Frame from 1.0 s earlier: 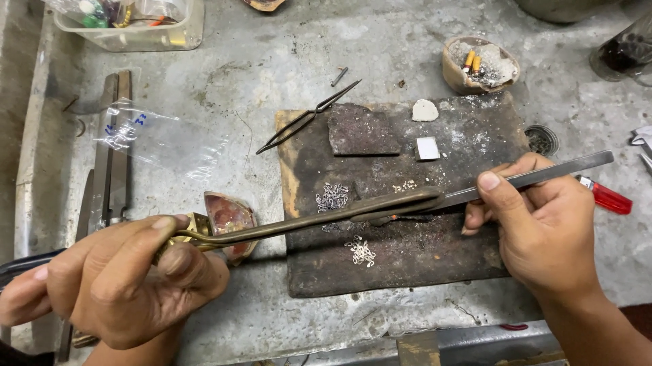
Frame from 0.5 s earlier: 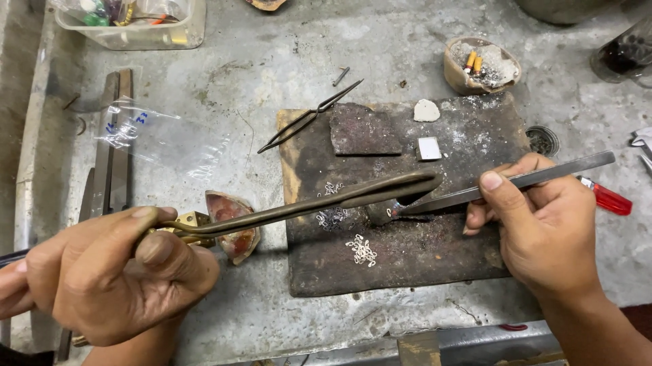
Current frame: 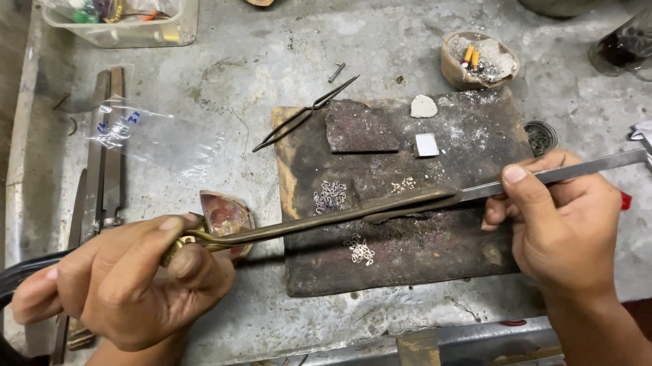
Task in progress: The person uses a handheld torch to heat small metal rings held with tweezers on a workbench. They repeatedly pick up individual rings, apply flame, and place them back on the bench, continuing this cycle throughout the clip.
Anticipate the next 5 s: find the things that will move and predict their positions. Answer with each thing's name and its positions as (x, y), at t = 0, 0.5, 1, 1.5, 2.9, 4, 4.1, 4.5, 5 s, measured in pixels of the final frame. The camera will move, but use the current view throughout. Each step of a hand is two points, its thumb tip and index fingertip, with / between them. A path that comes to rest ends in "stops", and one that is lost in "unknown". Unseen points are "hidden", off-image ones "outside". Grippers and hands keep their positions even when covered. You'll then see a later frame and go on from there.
brass handheld torch: (290, 227) (295, 223) (305, 224) (302, 222) (256, 221) (271, 222) stops
flat steel tweezers: (540, 178) (542, 175) (541, 176) (538, 177) (421, 272) (415, 266) stops
left hand: (171, 246)/(162, 227) (180, 250)/(164, 224) (184, 254)/(172, 226) (187, 248)/(175, 217) (119, 232)/(121, 225) (139, 233)/(132, 225) (139, 238)/(126, 231) (139, 237)/(121, 225) (137, 240)/(126, 226)
right hand: (511, 168)/(525, 186) (510, 163)/(507, 206) (513, 163)/(522, 190) (509, 163)/(512, 199) (444, 315)/(445, 288) (442, 308)/(436, 281) (442, 308)/(437, 281) (441, 304)/(436, 281) (437, 297)/(436, 289)

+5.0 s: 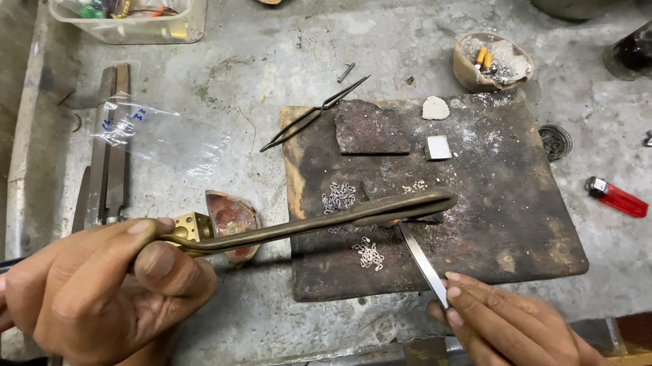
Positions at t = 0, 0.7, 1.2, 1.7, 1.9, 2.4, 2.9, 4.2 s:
brass handheld torch: (288, 229) (289, 230) (289, 234) (292, 235) stops
left hand: (150, 242)/(138, 227) (149, 242)/(132, 229) (150, 244)/(136, 235) (155, 246)/(139, 238) (160, 245)/(146, 237) (157, 247)/(149, 238) (155, 250)/(144, 241) (162, 248)/(151, 234)

